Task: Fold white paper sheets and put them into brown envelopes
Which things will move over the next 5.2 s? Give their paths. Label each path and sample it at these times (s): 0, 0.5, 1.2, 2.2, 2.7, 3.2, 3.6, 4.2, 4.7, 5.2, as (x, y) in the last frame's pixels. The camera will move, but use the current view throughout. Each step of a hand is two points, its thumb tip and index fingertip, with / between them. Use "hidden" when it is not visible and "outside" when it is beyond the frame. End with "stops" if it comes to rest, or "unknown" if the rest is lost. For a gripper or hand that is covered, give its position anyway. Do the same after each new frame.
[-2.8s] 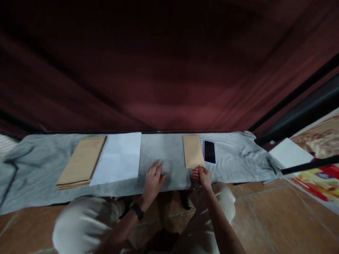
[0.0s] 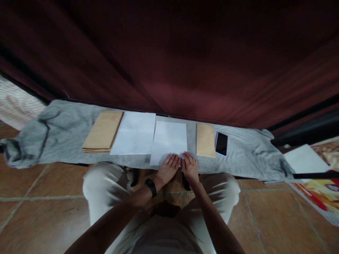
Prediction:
left hand: (174, 167)/(180, 161) (164, 165)/(166, 151) (150, 153)/(153, 144) (173, 154)/(176, 144) (172, 169)/(179, 155) (171, 166)/(178, 154) (170, 165)/(176, 154) (168, 159)/(173, 158) (165, 166)/(174, 160) (150, 157)/(162, 155)
right hand: (184, 162)/(182, 155) (184, 162)/(182, 155) (185, 159)/(183, 152) (193, 150)/(193, 142) (196, 149)/(197, 143) (197, 144)/(201, 138) (198, 144)/(200, 139) (186, 149)/(182, 144) (189, 156)/(181, 153) (190, 157)/(184, 155)

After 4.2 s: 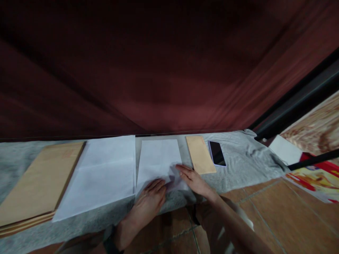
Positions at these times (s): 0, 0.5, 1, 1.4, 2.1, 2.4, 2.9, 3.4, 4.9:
white paper sheet: (161, 164) (163, 171) (165, 174) (164, 170) (163, 163) stops
left hand: (163, 195)/(168, 190) (160, 207)/(171, 194) (134, 202)/(152, 192) (144, 194)/(147, 198) (145, 169)/(140, 177) (143, 169)/(141, 176) (143, 166)/(141, 170) (143, 165)/(141, 166) (162, 162)/(156, 152)
right hand: (182, 173)/(176, 166) (188, 180)/(178, 178) (189, 181)/(181, 181) (186, 178)/(183, 180) (181, 161)/(182, 165) (179, 159)/(180, 162) (179, 158)/(181, 158) (178, 157)/(180, 153) (167, 163)/(166, 154)

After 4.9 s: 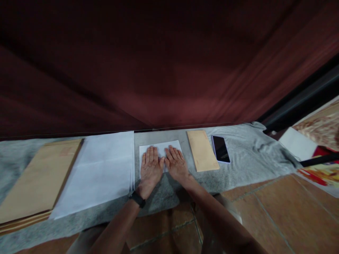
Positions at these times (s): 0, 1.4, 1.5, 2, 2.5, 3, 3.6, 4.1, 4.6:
left hand: (162, 159)/(156, 149) (160, 162)/(154, 151) (160, 161)/(156, 151) (163, 163)/(164, 150) (158, 160)/(154, 149) (161, 164)/(158, 150) (166, 172)/(166, 159) (168, 172)/(166, 159) (158, 162)/(153, 150)
right hand: (167, 160)/(166, 150) (183, 155)/(183, 149) (178, 153)/(177, 147) (161, 155)/(161, 147) (169, 156)/(172, 146) (173, 157)/(178, 146) (165, 161)/(166, 149) (169, 161)/(169, 151) (173, 160)/(176, 149)

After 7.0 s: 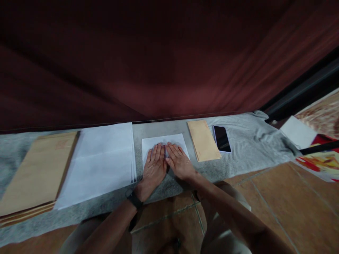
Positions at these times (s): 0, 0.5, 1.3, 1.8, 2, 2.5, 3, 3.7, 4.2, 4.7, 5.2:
left hand: (164, 161)/(164, 148) (159, 160)/(156, 147) (161, 160)/(160, 146) (161, 153)/(159, 141) (158, 152)/(155, 141) (153, 154)/(148, 143) (153, 154)/(148, 143) (170, 175)/(167, 159) (163, 161)/(165, 148) (154, 152)/(150, 141) (149, 149)/(142, 140)
right hand: (168, 159)/(167, 146) (173, 160)/(174, 147) (174, 159)/(173, 147) (170, 158)/(171, 146) (173, 156)/(176, 144) (178, 156)/(182, 144) (172, 168)/(173, 153) (173, 171)/(170, 157) (167, 161)/(165, 150) (173, 150)/(176, 139) (175, 149)/(179, 138)

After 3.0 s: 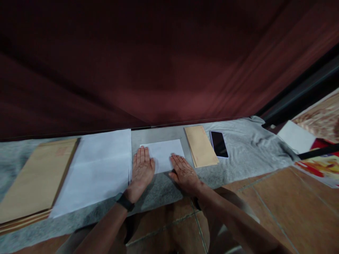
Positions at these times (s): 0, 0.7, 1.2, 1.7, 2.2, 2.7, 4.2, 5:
left hand: (151, 160)/(146, 149) (167, 182)/(164, 166) (161, 167)/(162, 154) (152, 158)/(148, 147) (147, 155)/(140, 146) (148, 151)/(141, 141) (145, 163)/(141, 148) (167, 164)/(162, 151)
right hand: (170, 174)/(170, 159) (170, 178)/(167, 163) (165, 167)/(162, 156) (170, 156)/(174, 144) (172, 155)/(177, 144) (156, 175)/(158, 152) (165, 163)/(162, 153) (166, 165)/(163, 154)

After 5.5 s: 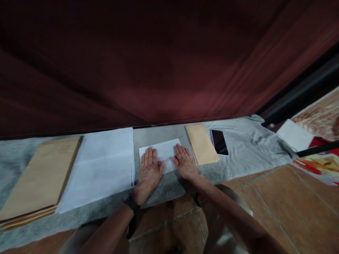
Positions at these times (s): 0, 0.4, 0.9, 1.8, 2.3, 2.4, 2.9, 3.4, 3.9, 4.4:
left hand: (164, 163)/(155, 151) (158, 162)/(152, 151) (161, 160)/(162, 147) (153, 161)/(146, 150) (166, 174)/(165, 159) (165, 175)/(164, 160) (157, 174)/(152, 159) (163, 163)/(163, 149) (157, 159)/(152, 148) (157, 159)/(156, 147)
right hand: (174, 159)/(175, 148) (176, 155)/(176, 145) (162, 153)/(160, 145) (174, 152)/(175, 142) (165, 165)/(162, 154) (167, 165)/(164, 154) (176, 162)/(176, 150) (168, 164)/(165, 153) (175, 159)/(175, 149) (164, 156)/(162, 147)

